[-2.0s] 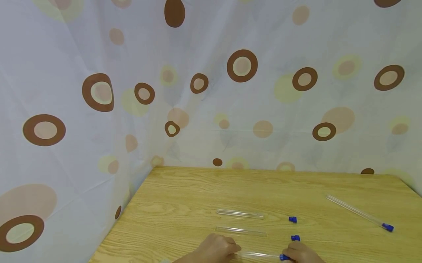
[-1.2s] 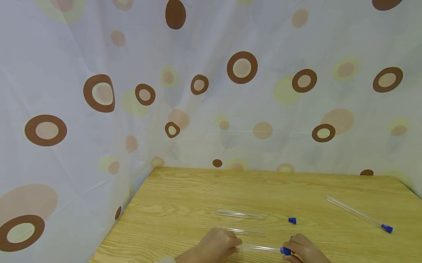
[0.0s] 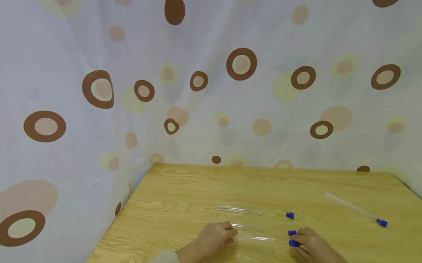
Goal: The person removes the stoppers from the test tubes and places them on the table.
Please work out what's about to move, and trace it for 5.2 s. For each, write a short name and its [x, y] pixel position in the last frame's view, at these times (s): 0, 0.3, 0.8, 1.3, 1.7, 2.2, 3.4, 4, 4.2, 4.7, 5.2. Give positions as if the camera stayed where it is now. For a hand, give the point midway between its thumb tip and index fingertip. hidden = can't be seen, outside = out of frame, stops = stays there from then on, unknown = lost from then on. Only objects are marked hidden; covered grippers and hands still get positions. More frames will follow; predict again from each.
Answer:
clear glass test tube: [249, 237] [248, 239] [246, 242] [245, 242] [245, 242] [245, 242] [244, 242] [243, 244] stops
left hand: [240, 233] [239, 234] [237, 237] [237, 239] [237, 239] [236, 238] [236, 238] [237, 241] [238, 241] [240, 242] [247, 240]
right hand: [292, 241] [295, 244] [293, 244] [293, 244] [293, 243] [292, 242] [292, 242] [294, 242] [295, 242] [300, 242] [308, 240]

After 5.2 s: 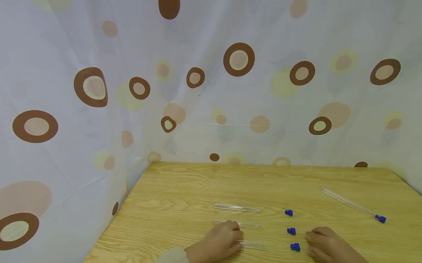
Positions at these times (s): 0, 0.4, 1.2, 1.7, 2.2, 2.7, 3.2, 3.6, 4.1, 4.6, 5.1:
left hand: [246, 239] [255, 233] [272, 223] [280, 219] [288, 217] [300, 216] [310, 218] [315, 218] [318, 219] [320, 219] [326, 221]
right hand: [306, 238] [317, 238] [332, 234] [342, 228] [351, 227] [357, 225] [363, 221] [367, 216] [369, 211] [372, 212] [374, 217]

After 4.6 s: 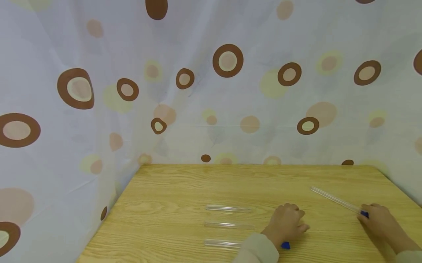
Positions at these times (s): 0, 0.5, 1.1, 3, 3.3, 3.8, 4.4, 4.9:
clear glass test tube: [337, 200] [337, 200] [337, 200] [338, 203] [337, 202] [332, 201] [320, 203] [314, 203]
blue stopper: [365, 214] [365, 214] [365, 214] [367, 216] [366, 215] [362, 213] [350, 213] [343, 212]
left hand: [309, 217] [314, 218] [313, 217] [307, 207] [308, 207] [308, 208] [306, 204] [303, 204]
right hand: [357, 208] [359, 213] [359, 212] [361, 214] [360, 212] [356, 213] [344, 212] [338, 212]

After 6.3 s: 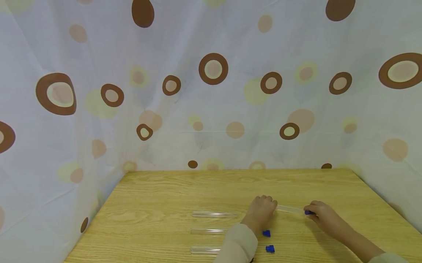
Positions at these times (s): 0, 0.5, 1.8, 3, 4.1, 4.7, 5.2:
clear glass test tube: [284, 208] [279, 207] [265, 205] [252, 202] [239, 201] [238, 200] [235, 200]
blue stopper: [309, 213] [304, 210] [288, 207] [274, 202] [260, 201] stops
left hand: [276, 206] [267, 205] [255, 203] [242, 200] [231, 197] [226, 197] [224, 197]
right hand: [306, 212] [300, 210] [286, 205] [274, 203] [261, 200] [260, 200] [258, 199]

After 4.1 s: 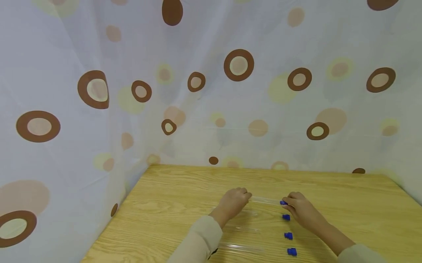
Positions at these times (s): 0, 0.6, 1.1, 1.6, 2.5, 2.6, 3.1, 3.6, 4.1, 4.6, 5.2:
clear glass test tube: [260, 200] [260, 199] [257, 199] [256, 200] [255, 201] [255, 201] [254, 201] [254, 201] [252, 200] [246, 197] [245, 198]
left hand: [252, 196] [247, 195] [245, 196] [244, 197] [242, 197] [242, 197] [241, 197] [241, 197] [240, 194] [238, 194] [233, 195]

